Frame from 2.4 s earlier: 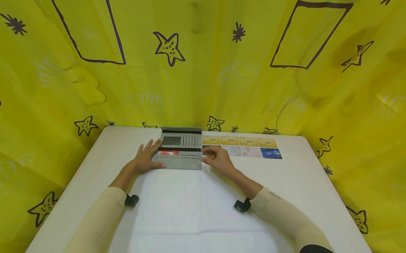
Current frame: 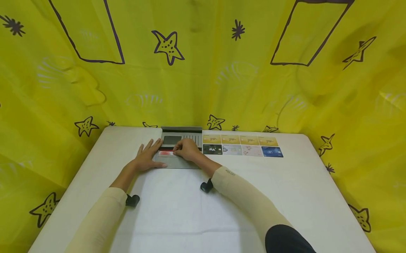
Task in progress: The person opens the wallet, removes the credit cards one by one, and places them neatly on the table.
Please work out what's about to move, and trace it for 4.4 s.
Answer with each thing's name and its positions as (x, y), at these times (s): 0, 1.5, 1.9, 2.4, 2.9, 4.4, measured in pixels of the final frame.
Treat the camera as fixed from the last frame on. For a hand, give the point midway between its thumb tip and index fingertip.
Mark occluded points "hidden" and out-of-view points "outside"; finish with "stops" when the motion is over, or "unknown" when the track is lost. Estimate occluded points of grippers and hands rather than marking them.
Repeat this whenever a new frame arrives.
white card with red circle: (167, 153) (168, 152) (168, 151) (168, 149) (170, 147) (173, 146)
right hand: (176, 153) (176, 148) (176, 146) (176, 143) (178, 141) (180, 147)

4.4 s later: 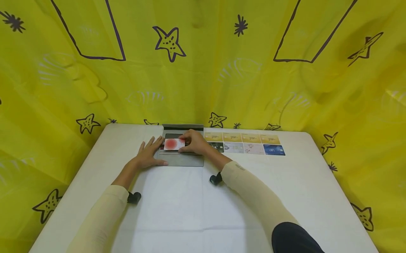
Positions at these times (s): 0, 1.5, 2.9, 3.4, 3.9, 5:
white card with red circle: (174, 144) (186, 150) (201, 153) (205, 154) (211, 156) (211, 158)
right hand: (181, 145) (195, 151) (210, 155) (215, 156) (220, 157) (221, 161)

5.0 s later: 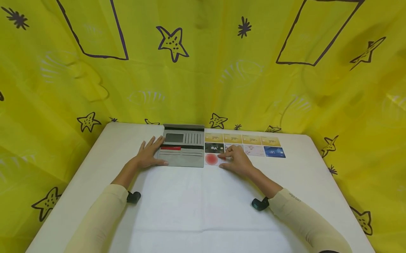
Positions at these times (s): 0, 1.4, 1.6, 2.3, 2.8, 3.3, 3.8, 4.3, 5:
right hand: (222, 162) (222, 158) (222, 155) (209, 150) (198, 148) (189, 149) (186, 148) (183, 147) (182, 147)

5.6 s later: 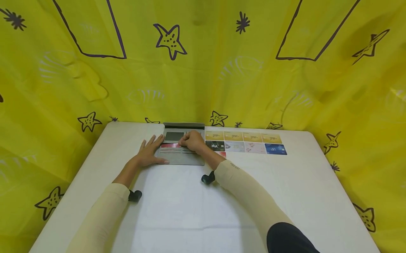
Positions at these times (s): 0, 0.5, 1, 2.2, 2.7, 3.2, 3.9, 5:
red VIP card: (171, 145) (172, 144) (177, 139) (181, 140) (184, 140) (186, 141) (195, 147) (211, 150)
right hand: (182, 143) (183, 140) (188, 135) (188, 139) (192, 139) (195, 142) (204, 147) (221, 151)

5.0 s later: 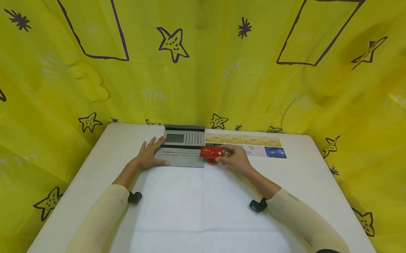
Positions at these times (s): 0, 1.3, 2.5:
red VIP card: (211, 153) (235, 158) hidden
right hand: (221, 154) (245, 159) unknown

